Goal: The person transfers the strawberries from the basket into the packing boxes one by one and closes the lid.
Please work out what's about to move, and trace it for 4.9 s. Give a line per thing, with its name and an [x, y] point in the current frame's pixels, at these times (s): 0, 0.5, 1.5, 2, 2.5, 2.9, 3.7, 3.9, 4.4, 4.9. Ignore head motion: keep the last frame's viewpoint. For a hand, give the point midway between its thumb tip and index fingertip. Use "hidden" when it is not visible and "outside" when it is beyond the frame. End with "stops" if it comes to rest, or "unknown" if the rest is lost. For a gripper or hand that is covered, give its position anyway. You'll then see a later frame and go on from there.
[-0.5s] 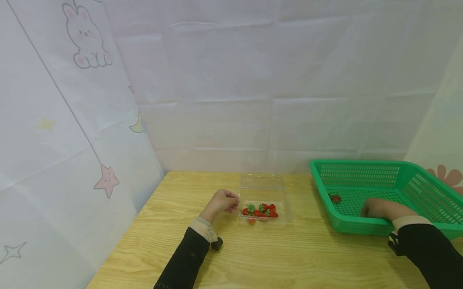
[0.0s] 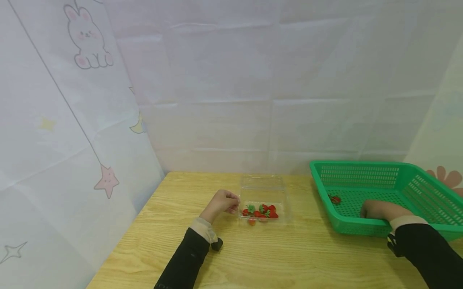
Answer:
small red strawberry: hidden hidden [294, 185] [264, 197] [255, 198] [254, 203] [254, 204] stops

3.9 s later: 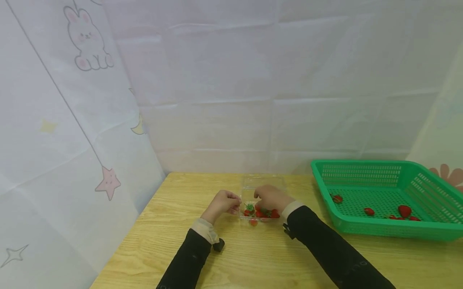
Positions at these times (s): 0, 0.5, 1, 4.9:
right hand: [261, 204] [282, 190] [331, 186] unknown

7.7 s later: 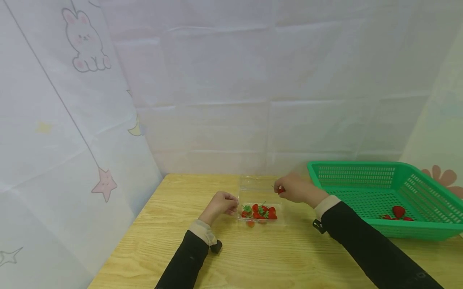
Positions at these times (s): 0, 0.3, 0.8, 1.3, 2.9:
small red strawberry: [279, 190] [270, 198] [268, 204] [268, 206] [272, 206]
right hand: [283, 196] [276, 203] [275, 207] [274, 208] unknown

